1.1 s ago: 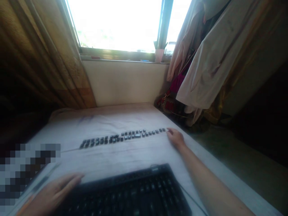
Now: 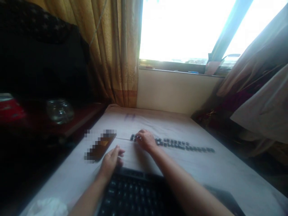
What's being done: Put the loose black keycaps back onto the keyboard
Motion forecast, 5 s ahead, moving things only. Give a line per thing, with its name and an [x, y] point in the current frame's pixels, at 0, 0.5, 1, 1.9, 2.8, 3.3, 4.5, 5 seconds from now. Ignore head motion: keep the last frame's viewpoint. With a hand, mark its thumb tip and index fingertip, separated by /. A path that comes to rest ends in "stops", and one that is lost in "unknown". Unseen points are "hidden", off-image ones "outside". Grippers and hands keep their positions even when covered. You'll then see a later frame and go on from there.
black keycap: [132, 139] [132, 140] [132, 139] [119, 184] [120, 183] [120, 185] [121, 184] hidden
left hand: [120, 145]/[123, 152] [119, 144]/[122, 152] [119, 145]/[123, 153] [114, 188]/[120, 181] [116, 186]/[122, 182] [116, 186]/[120, 185] [113, 182]/[120, 175] [113, 183]/[120, 173]
right hand: [137, 137]/[135, 137] [133, 140]/[131, 139] [134, 140]/[131, 139] [123, 189]/[121, 186] [123, 186]/[120, 184] [123, 186]/[120, 185] [130, 175]/[127, 179] [140, 141]/[138, 142]

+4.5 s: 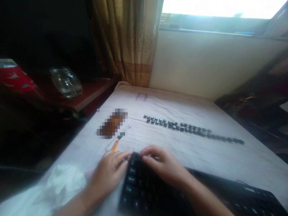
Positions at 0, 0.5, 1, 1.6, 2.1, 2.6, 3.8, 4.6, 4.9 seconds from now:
black keycap: [148, 121] [148, 121] [149, 120] [142, 151] [139, 164] [139, 163] [138, 164] hidden hidden
left hand: [126, 160]/[133, 154] [126, 160]/[133, 153] [126, 160]/[133, 153] [126, 160]/[133, 153] [127, 169]/[140, 165] [128, 170]/[141, 164] [125, 166]/[135, 164] [123, 163]/[133, 153] [124, 163]/[133, 153]
right hand: [144, 156]/[140, 159] [153, 122]/[150, 123] [149, 121]/[149, 122] [146, 152]/[144, 151] [142, 167]/[140, 166] [145, 165]/[139, 163] [156, 162]/[146, 165] [155, 122]/[154, 122] [155, 122]/[153, 123]

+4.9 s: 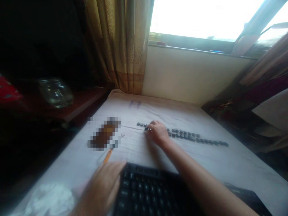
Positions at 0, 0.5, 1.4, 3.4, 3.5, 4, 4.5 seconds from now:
black keycap: [147, 129] [144, 170] [138, 177] hidden hidden hidden hidden
black keycap: [150, 130] [150, 130] [150, 130] [150, 130] [151, 130] [149, 161] [144, 179]
left hand: [117, 176]/[126, 164] [120, 183]/[130, 171] [127, 187]/[139, 180] [117, 181]/[129, 171] [117, 181]/[129, 171] [120, 185]/[133, 175] outside/[142, 184]
right hand: [148, 130]/[147, 130] [146, 173]/[143, 172] [140, 178]/[142, 183] [152, 131]/[151, 130] [152, 130]/[151, 130] [152, 163]/[150, 161] [148, 181]/[147, 181]

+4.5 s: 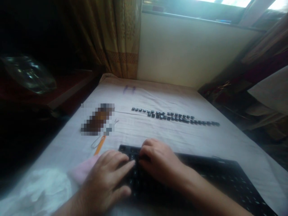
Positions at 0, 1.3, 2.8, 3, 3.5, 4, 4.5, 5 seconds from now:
black keycap: [149, 115] [149, 115] [150, 115] [149, 138] [145, 158] stops
left hand: [132, 191]/[136, 163] [127, 178]/[133, 159] [121, 165]/[128, 155] [121, 165]/[128, 155] [126, 176]/[132, 163] [140, 183]/[143, 162] [144, 184]/[145, 162] [145, 182]/[144, 161]
right hand: [142, 161]/[141, 160] [151, 153]/[147, 156] [151, 118]/[150, 117] [151, 140]/[149, 138] [148, 162]/[145, 160] [147, 159]/[148, 162] [148, 160]/[146, 161] [148, 161]/[145, 159]

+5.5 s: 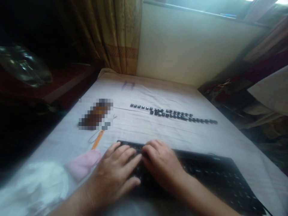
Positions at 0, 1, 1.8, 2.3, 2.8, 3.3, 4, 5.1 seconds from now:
black keycap: [142, 154] [141, 156] [147, 155] [139, 168] [143, 159] [141, 157] stops
left hand: [141, 176]/[142, 157] [137, 175]/[141, 158] [131, 168]/[140, 155] [133, 169]/[138, 166] [130, 164]/[135, 156] [133, 172]/[140, 158] [137, 172]/[140, 158] [137, 170]/[141, 157]
right hand: [145, 155]/[143, 155] [145, 154]/[143, 156] [149, 156]/[148, 157] [141, 168]/[139, 168] [146, 161]/[146, 161] [144, 158]/[145, 157] [144, 157]/[144, 156] [145, 155]/[142, 159]

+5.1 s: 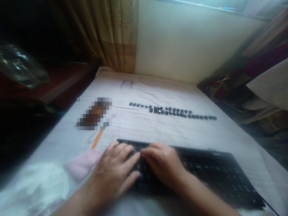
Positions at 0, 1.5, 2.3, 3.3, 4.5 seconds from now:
black keycap: [151, 110] [151, 109] [149, 151] [149, 152] hidden
left hand: [137, 167]/[141, 154] [124, 158]/[131, 150] [127, 162]/[133, 154] [149, 173]/[150, 154] [128, 148]/[135, 142]
right hand: [145, 152]/[142, 156] [152, 110]/[151, 110] [151, 155]/[147, 152] [149, 155]/[145, 153] [162, 130]/[160, 133]

